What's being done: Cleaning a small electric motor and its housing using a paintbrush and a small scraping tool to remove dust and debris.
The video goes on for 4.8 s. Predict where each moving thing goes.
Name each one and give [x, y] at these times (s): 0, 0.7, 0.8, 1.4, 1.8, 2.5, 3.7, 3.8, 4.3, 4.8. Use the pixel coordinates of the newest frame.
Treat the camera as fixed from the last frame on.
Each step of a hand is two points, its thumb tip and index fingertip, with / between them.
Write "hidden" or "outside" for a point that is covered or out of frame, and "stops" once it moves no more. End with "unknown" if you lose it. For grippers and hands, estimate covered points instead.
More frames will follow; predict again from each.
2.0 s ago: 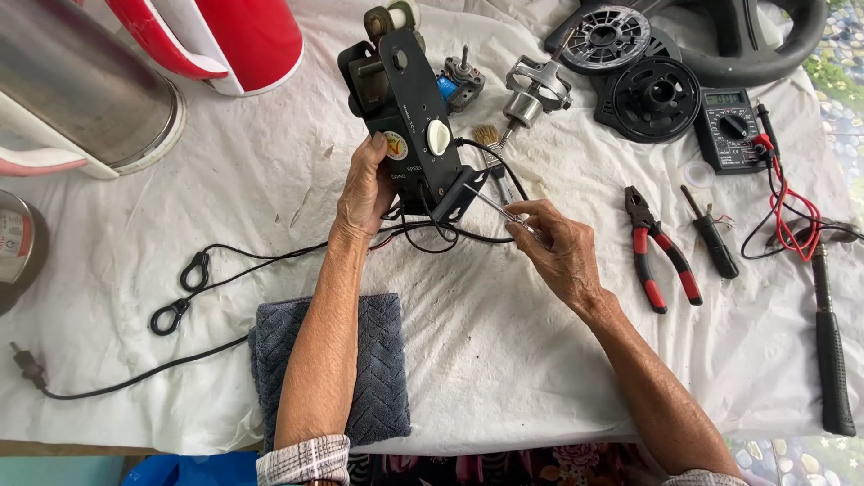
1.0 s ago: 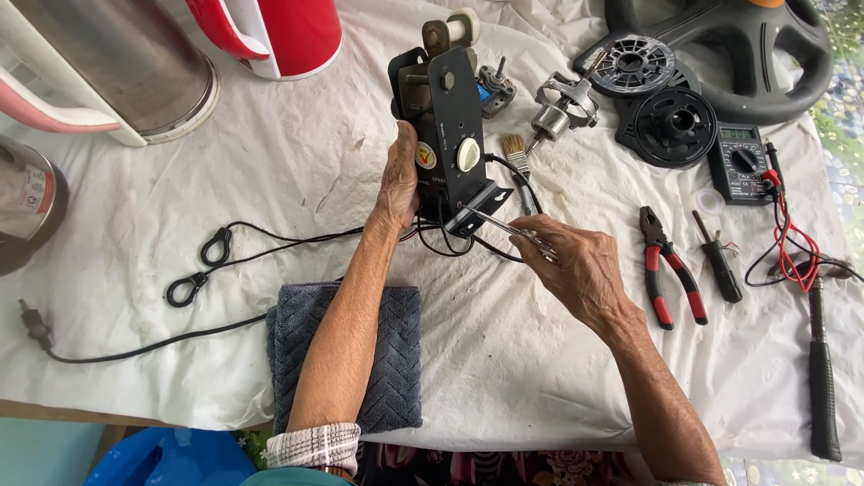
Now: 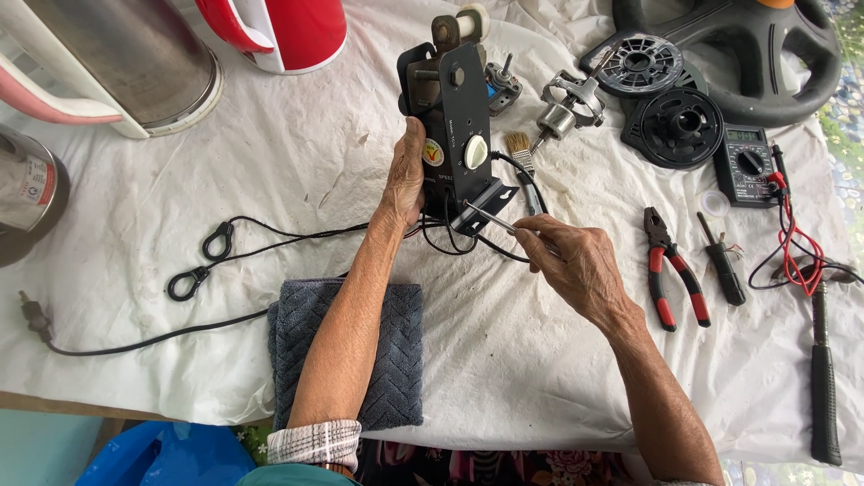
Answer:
thin clear-handled screwdriver: [513, 228] [517, 229] [516, 229] [514, 223] [511, 220] [542, 205] [520, 228] stops
left hand: [412, 120]/[418, 123] [417, 123]/[418, 118] [417, 122]/[418, 115] [417, 114]/[422, 109] [418, 107]/[424, 103] [421, 109]/[421, 108] [424, 109]/[428, 103] [425, 118]/[426, 111] stops
right hand: [520, 233]/[512, 230] [512, 230]/[506, 235] [511, 229]/[507, 240] [522, 232]/[522, 228] [529, 230]/[518, 217] [543, 217]/[546, 202] [523, 232]/[519, 222] [521, 233]/[517, 222] [522, 237]/[517, 227] [521, 238]/[519, 229]

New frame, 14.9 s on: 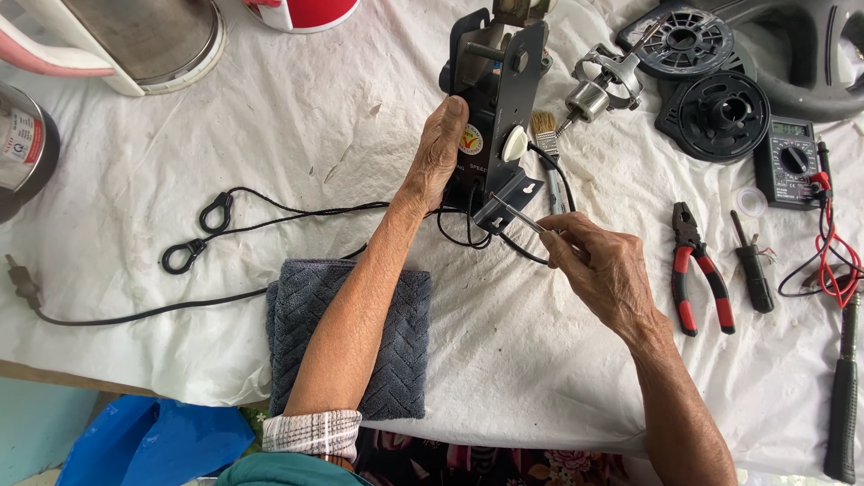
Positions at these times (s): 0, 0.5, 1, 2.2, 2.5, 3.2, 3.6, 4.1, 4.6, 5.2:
left hand: [454, 108]/[459, 89] [457, 105]/[459, 87] [455, 104]/[460, 86] [453, 108]/[459, 88] [452, 108]/[458, 89] [453, 108]/[460, 88] [454, 101]/[446, 129] stops

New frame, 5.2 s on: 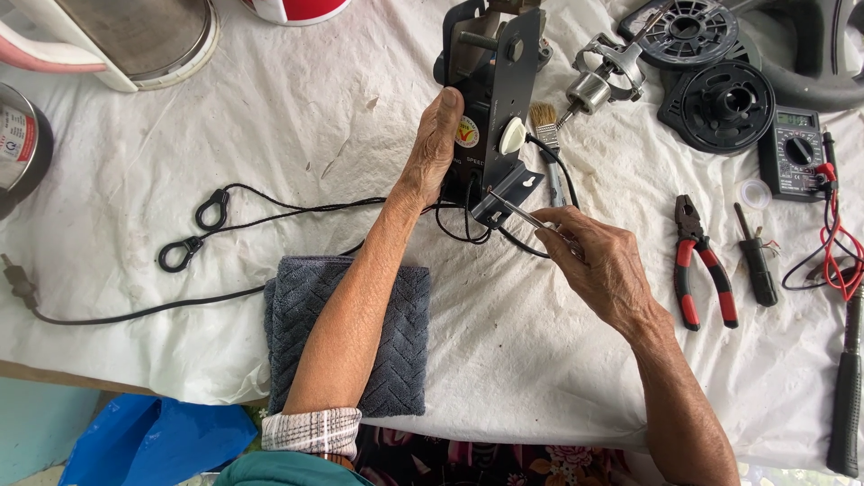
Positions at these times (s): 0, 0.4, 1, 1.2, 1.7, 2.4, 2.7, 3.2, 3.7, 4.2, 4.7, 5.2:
left hand: [449, 89]/[447, 121] [451, 90]/[448, 121] [453, 91]/[448, 120] [450, 90]/[446, 119] [454, 92]/[452, 120] [456, 92]/[453, 121] [455, 93]/[457, 122] [460, 95]/[455, 126] [466, 96]/[459, 125] [464, 94]/[456, 125] [457, 93]/[456, 121] [452, 89]/[448, 119]

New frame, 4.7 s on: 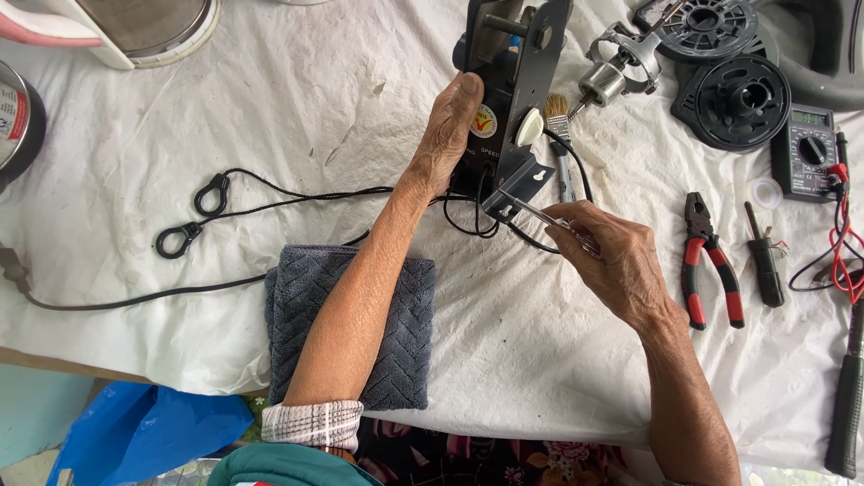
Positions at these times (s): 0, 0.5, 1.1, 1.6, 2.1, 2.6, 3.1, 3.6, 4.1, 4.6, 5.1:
black electric motor housing with white knob and cords: [505, 97] [502, 96] [503, 98] [491, 98] [480, 95] [488, 105] [453, 75] [456, 75] [476, 71] [506, 86] [510, 94]
thin clear-handled screwdriver: [549, 220] [552, 215] [550, 217] [554, 213] [554, 247] [638, 226] [637, 216] [658, 236] stops
left hand: [471, 79]/[467, 109] [466, 75]/[459, 107] [468, 76]/[462, 107] [443, 87]/[460, 72] [449, 54]/[447, 56] [449, 95]/[456, 77] [437, 71]/[428, 43] [452, 68]/[434, 25] [480, 82]/[460, 35] [518, 118]/[477, 43] [523, 134]/[480, 53]
right hand: [549, 232]/[547, 216] [547, 225]/[546, 211] [550, 228]/[547, 209] [542, 223]/[534, 207] [549, 254]/[540, 238] [619, 230]/[630, 220] [620, 224]/[633, 210] [512, 211]/[518, 180] [485, 231]/[485, 225] [535, 194]/[533, 187] [556, 200]/[574, 162]

